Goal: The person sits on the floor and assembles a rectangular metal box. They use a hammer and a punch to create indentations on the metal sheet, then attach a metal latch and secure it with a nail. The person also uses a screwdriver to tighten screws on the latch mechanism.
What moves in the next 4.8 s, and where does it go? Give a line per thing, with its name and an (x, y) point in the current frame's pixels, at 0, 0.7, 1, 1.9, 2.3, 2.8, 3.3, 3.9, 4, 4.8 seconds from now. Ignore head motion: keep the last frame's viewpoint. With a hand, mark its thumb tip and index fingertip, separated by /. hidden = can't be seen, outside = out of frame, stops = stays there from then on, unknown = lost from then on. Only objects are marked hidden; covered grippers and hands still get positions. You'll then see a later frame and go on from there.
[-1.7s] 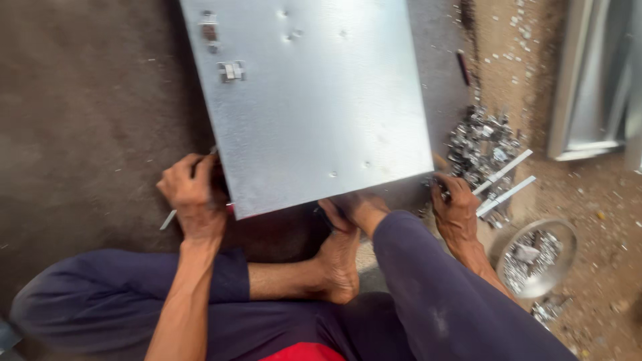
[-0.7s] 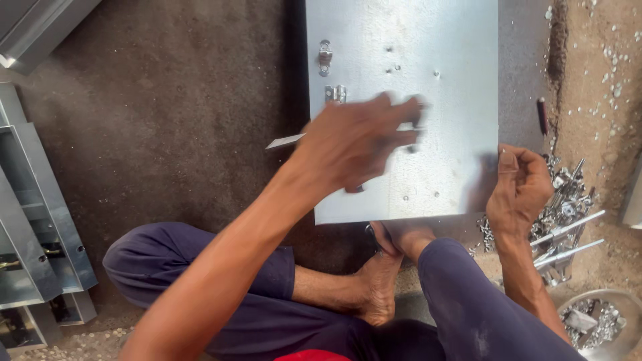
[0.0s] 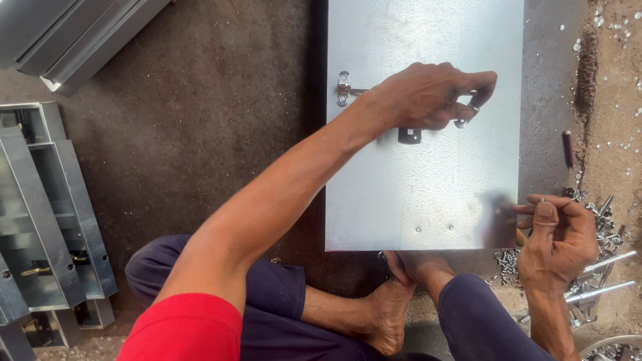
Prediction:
metal sliding bolt latch: (411, 105) (410, 95) (397, 85) (401, 85) (383, 89) (366, 86) (372, 81) stops
left hand: (465, 111)/(468, 103) (449, 83)/(457, 73) (427, 77)/(419, 78) (456, 69)/(453, 66) (426, 81)/(425, 79) (403, 87)/(400, 77) (417, 84)/(414, 78) (406, 84)/(401, 74) (407, 82)/(401, 74) (408, 79)/(410, 70)
right hand: (540, 202)/(541, 205) (549, 213)/(549, 215) (526, 198)/(527, 196) (521, 203)/(524, 200) (523, 204)/(523, 201) (487, 125)/(487, 125) (453, 73)/(445, 75) (421, 61)/(417, 65) (419, 66)/(417, 64) (426, 83)/(420, 86)

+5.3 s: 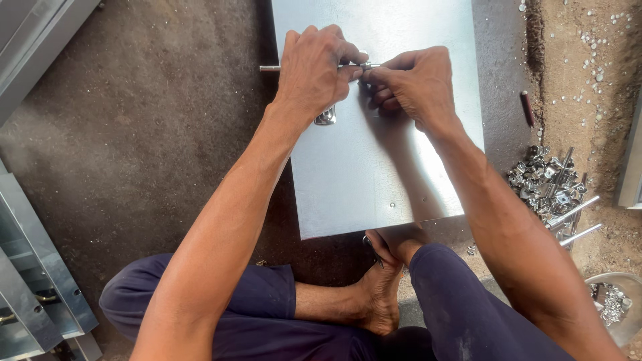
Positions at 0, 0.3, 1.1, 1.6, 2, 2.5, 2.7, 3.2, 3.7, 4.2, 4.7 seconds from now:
rectangular sheet metal panel: (379, 95) (379, 95) (509, 98) (374, 99) (360, 98) (352, 77) (327, 61) (302, 50) (297, 85) (302, 102) (300, 81)
metal sliding bolt latch: (322, 76) (324, 74) (379, 144) (411, 184) (404, 176) (392, 151) (374, 122) (332, 111) (345, 173) (365, 199) (360, 180)
wooden-handled hammer: hidden hidden hidden (473, 211) (473, 211) (473, 211) (473, 211) (473, 211) (473, 211) (454, 191) (368, 162)
dark iron anvil block: hidden hidden (329, 174) hidden hidden hidden hidden (354, 149) hidden hidden hidden
left hand: (360, 68)/(361, 58) (298, 101)/(272, 73) (522, 224)/(589, 162) (351, 237)/(380, 224) (330, 158)/(344, 153) (317, 129)/(334, 118) (297, 98)/(317, 79) (263, 71)/(286, 55) (286, 120)/(300, 111) (308, 149)/(322, 141) (302, 125)/(317, 117)
right hand: (373, 70)/(377, 73) (374, 73)/(371, 50) (534, 89)/(517, 68) (407, 139)/(380, 132) (399, 138)/(373, 137) (408, 114)/(382, 113) (363, 140)/(380, 105) (332, 172)/(345, 99) (381, 145)/(388, 139) (497, 209)/(508, 197) (442, 198)/(435, 198)

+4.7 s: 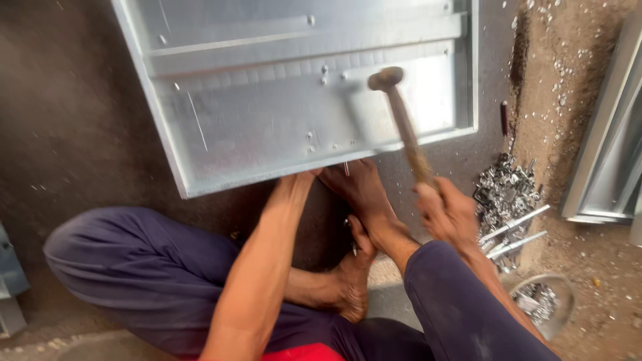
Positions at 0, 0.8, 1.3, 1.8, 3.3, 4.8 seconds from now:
rectangular sheet metal panel: (306, 58) (325, 56) (317, 57) (355, 51) (379, 56) outside
metal sliding bolt latch: (346, 168) (355, 168) (365, 171) (375, 173) (388, 166) hidden
wooden-handled hammer: (405, 132) (556, 183) (411, 123) (497, 57) (443, 137) (442, 201)
left hand: (302, 103)/(317, 98) (310, 102)/(326, 98) (313, 102)/(329, 98) (320, 129)/(335, 126) (336, 146)/(383, 110) outside
right hand: (427, 192)/(418, 193) (347, 173)/(329, 155) (372, 176)/(373, 170) (437, 148)/(466, 142) (423, 171)/(425, 193) (427, 201)/(439, 196)

